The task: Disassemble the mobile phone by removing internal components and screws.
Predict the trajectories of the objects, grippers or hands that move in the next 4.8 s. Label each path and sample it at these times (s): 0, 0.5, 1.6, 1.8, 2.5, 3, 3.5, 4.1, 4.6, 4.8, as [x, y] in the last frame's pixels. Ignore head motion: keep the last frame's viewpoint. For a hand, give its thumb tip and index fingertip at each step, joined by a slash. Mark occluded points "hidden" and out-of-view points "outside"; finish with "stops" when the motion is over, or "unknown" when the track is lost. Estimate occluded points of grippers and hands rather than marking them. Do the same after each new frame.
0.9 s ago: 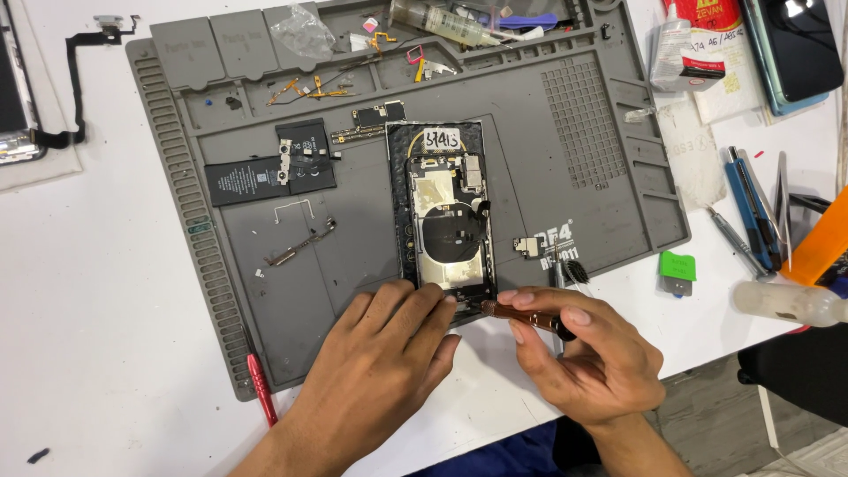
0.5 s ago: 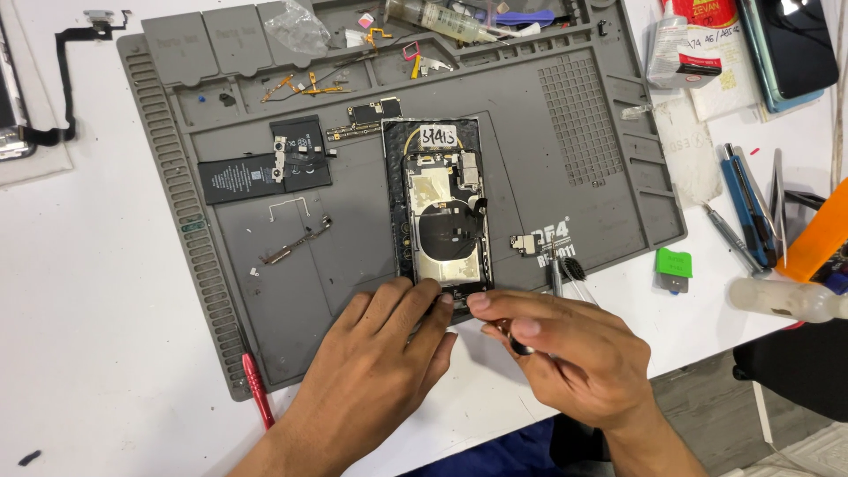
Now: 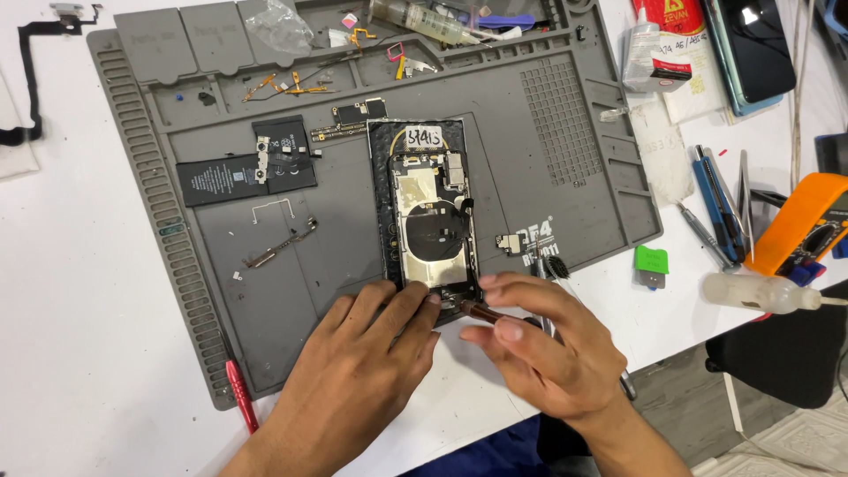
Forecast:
copper precision screwdriver with black cap: [493, 317] [505, 305] [489, 314] [490, 322] [489, 319] [487, 316] [489, 340] [494, 324] [490, 332] [480, 321]
left hand: [434, 331]/[432, 298] [432, 326]/[426, 301] [392, 314]/[426, 294] [393, 317]/[427, 297] [400, 311]/[424, 298] stops
right hand: [473, 335]/[499, 321] [471, 321]/[504, 302] [471, 326]/[502, 315] [494, 325]/[497, 330] [501, 319]/[498, 327] [483, 330]/[500, 321] [476, 344]/[467, 344] [493, 321]/[507, 325] [477, 325]/[487, 341] [477, 325]/[482, 332]

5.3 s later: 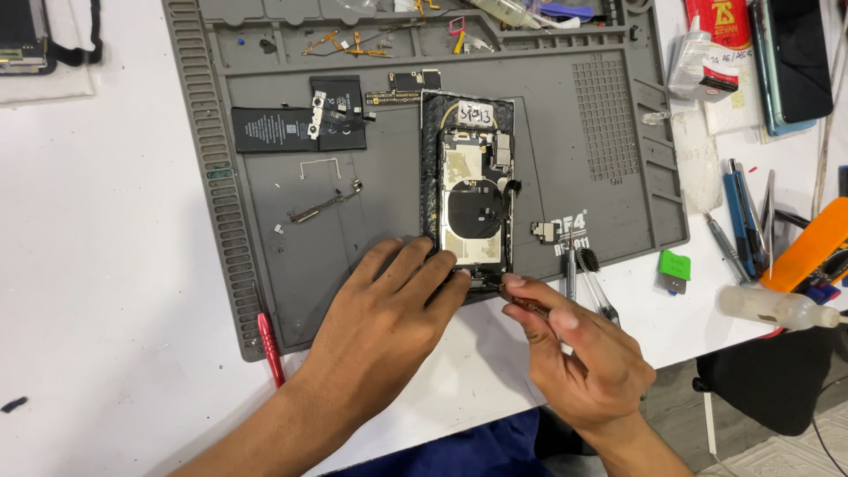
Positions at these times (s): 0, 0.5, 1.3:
copper precision screwdriver with black cap: [531, 306] [762, 214] [716, 180]
left hand: [435, 284]/[456, 276] [450, 288]/[461, 281] [455, 301]/[466, 283]
right hand: [524, 310]/[561, 313] [730, 202]/outside [686, 182]/[785, 148]

